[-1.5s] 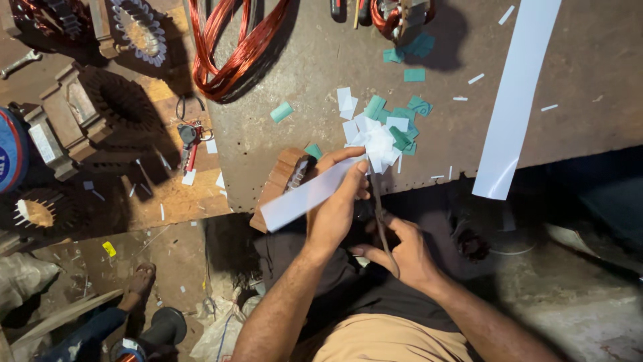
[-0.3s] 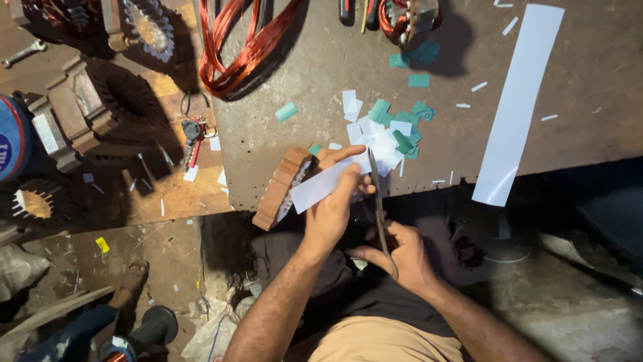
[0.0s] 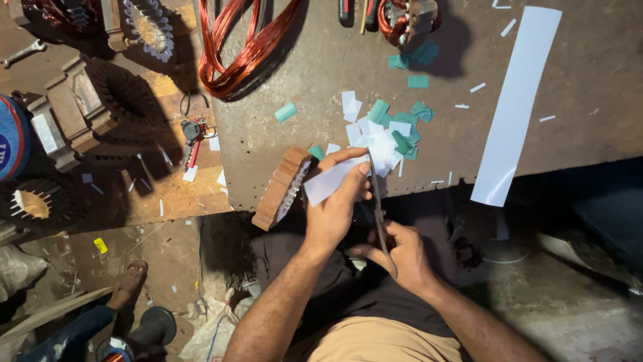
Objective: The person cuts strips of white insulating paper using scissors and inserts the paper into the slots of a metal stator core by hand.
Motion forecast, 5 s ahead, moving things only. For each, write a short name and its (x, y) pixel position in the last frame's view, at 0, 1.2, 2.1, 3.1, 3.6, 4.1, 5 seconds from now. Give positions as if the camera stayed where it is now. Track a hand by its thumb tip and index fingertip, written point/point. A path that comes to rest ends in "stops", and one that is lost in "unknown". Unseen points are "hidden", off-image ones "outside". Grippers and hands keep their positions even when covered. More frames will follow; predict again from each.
large metal scissors: (380, 213) (380, 216) (379, 212) (388, 217) (398, 222) (400, 222) (428, 243)
white insulating paper strip: (333, 180) (346, 170) (356, 163) (364, 167) (370, 173) (377, 179) (426, 184)
left hand: (362, 167)/(361, 153) (354, 168)/(359, 153) (353, 167)/(361, 151) (363, 176)/(361, 145) (368, 184)/(370, 174) (382, 187)/(382, 171) (427, 195)/(430, 176)
right hand: (357, 252)/(372, 239) (355, 257)/(369, 225) (355, 253)/(372, 239) (361, 253)/(373, 235) (369, 252)/(384, 238) (373, 255)/(388, 246) (389, 268)/(404, 263)

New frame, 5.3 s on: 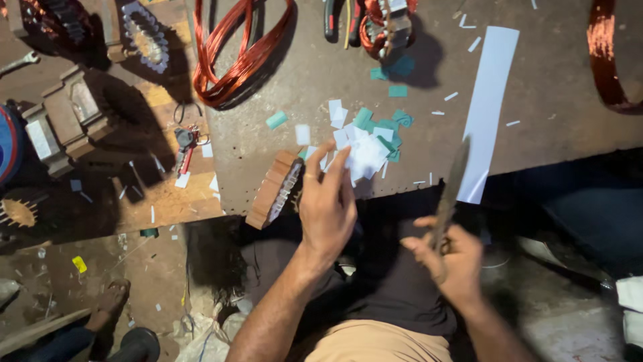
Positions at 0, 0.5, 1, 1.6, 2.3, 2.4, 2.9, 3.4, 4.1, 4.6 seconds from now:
large metal scissors: (447, 206) (487, 123) (469, 99) stops
copper wire coil: (220, 42) (220, 42) (220, 42) (220, 42) (220, 42) (220, 42) (220, 42) (220, 42) (232, 15) hidden
left hand: (344, 173)/(343, 149) (364, 205)/(350, 176) (379, 217)/(360, 173) (384, 193)/(375, 155) (383, 187)/(369, 152) (383, 189)/(374, 150) (365, 199)/(354, 171) (321, 274)/(311, 257) (244, 200)/(237, 178) (154, 166)/(157, 147)
right hand: (408, 244)/(416, 227) (457, 161)/(506, 132) (404, 171)/(402, 159) (412, 159)/(394, 144) (402, 154)/(376, 135) (413, 158)/(386, 139) (400, 178)/(385, 157) (374, 166)/(367, 152) outside unknown

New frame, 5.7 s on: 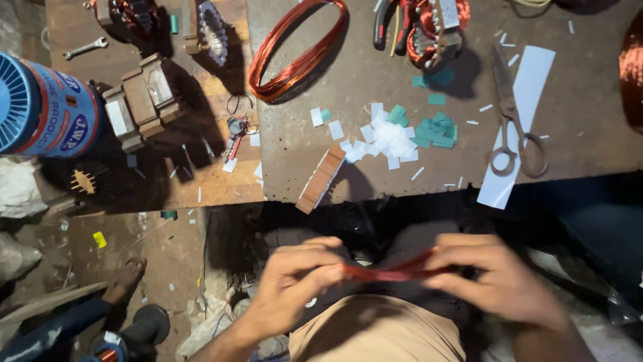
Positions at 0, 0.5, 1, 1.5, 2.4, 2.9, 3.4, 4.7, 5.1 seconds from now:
copper wire coil: (390, 271) (395, 265) (381, 241) (366, 243) (379, 204) (352, 176) (346, 178) (345, 182) (360, 186)
left hand: (339, 273)/(344, 275) (316, 261)/(323, 277) (320, 226)/(328, 251) (331, 223)/(340, 249) (286, 174)/(293, 179) (310, 171)/(312, 173) (311, 176)/(306, 173) (315, 173)/(320, 160) (309, 165)/(315, 157)
right hand: (435, 286)/(431, 273) (473, 260)/(463, 269) (446, 236)/(436, 243) (361, 274)/(364, 255) (366, 219)/(372, 210) (351, 197)/(353, 191) (352, 193)/(352, 185) (359, 184)/(359, 182) (402, 168)/(401, 165)

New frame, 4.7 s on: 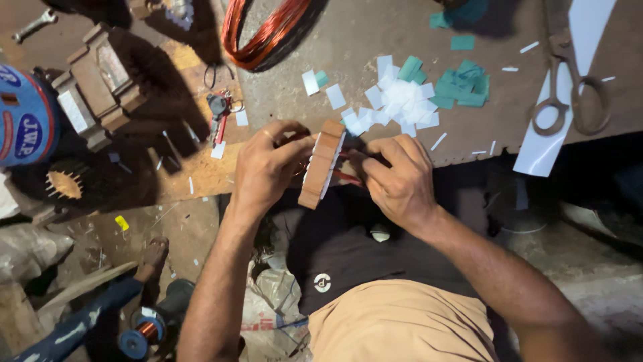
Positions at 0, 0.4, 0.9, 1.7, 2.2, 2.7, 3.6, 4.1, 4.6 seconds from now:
copper wire coil: (345, 169) (364, 173) (354, 173) (354, 173) (354, 173) (353, 174) (354, 173) (352, 163) (352, 163)
small green paper piece: hidden hidden (452, 160) (416, 227) (390, 265) (359, 156) hidden hidden hidden
small green paper piece: hidden hidden hidden hidden hidden hidden hidden (450, 155) (397, 220)
left hand: (310, 153)/(315, 138) (303, 143)/(309, 133) (253, 157)/(244, 146) (411, 237)/(409, 215) (369, 265)/(366, 257) (303, 153)/(308, 130) (309, 145)/(306, 137) (270, 173)/(271, 162) (386, 227)/(385, 203)
right hand: (363, 165)/(364, 164) (417, 146)/(416, 142) (462, 167)/(464, 149) (430, 223)/(436, 212) (391, 255)/(394, 243) (365, 169)/(371, 160) (398, 162)/(393, 151) (461, 162)/(467, 150) (409, 226)/(413, 210)

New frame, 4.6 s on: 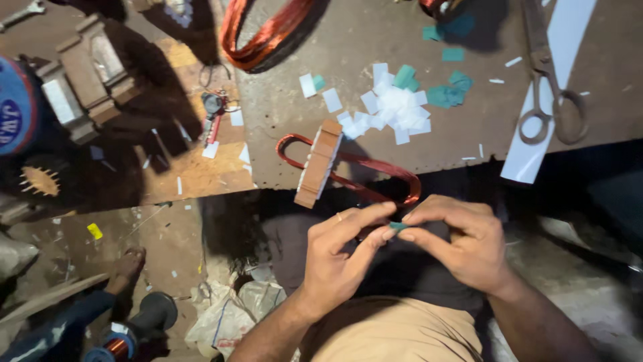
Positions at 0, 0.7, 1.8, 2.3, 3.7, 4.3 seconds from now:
copper wire coil: (350, 170) (350, 170) (357, 172) (364, 177) (456, 173) (420, 175)
small green paper piece: (398, 226) (351, 182) hidden hidden hidden hidden
left hand: (388, 233)/(387, 208) (289, 179)/(292, 166) (307, 173)/(311, 161) (303, 148)/(301, 135) (499, 144)/(466, 144) (442, 113)/(435, 113)
right hand: (408, 233)/(413, 217) (361, 190)/(366, 178) (374, 201)/(367, 183) (428, 194)/(418, 191) (402, 212)/(396, 203) (436, 210)/(423, 199)

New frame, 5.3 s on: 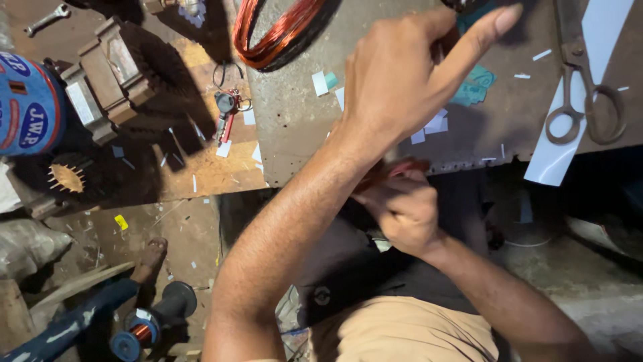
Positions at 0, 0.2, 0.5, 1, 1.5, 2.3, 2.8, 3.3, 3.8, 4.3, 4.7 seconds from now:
rusty stator core with white slot liners: (333, 147) (333, 147) (333, 147) (333, 147) (333, 147) (333, 147) (333, 147) (334, 155) (332, 158) (332, 162) (334, 164)
copper wire coil: (390, 171) (379, 155) (371, 158) (363, 153) (357, 144) (356, 145) (360, 146) (340, 145) (338, 144) (335, 145) (357, 171)
left hand: (504, 34)/(438, 75) (407, 3)/(414, 34) (307, 141)/(317, 141) (321, 162)/(324, 152) (316, 155)/(315, 149) (311, 155)/(308, 150) (312, 155)/(322, 146) (320, 150)/(325, 144) (316, 150)/(322, 138) (305, 153)/(305, 133) (303, 157)/(312, 150)
right hand: (370, 183)/(364, 174) (358, 185)/(352, 175) (361, 193)/(355, 188) (362, 187)/(367, 190) (350, 178)/(352, 174) (353, 185)/(352, 172) (361, 184)/(363, 178) (367, 184)/(353, 176) (370, 193)/(357, 172) (388, 162)/(392, 127) (402, 189)/(410, 178)

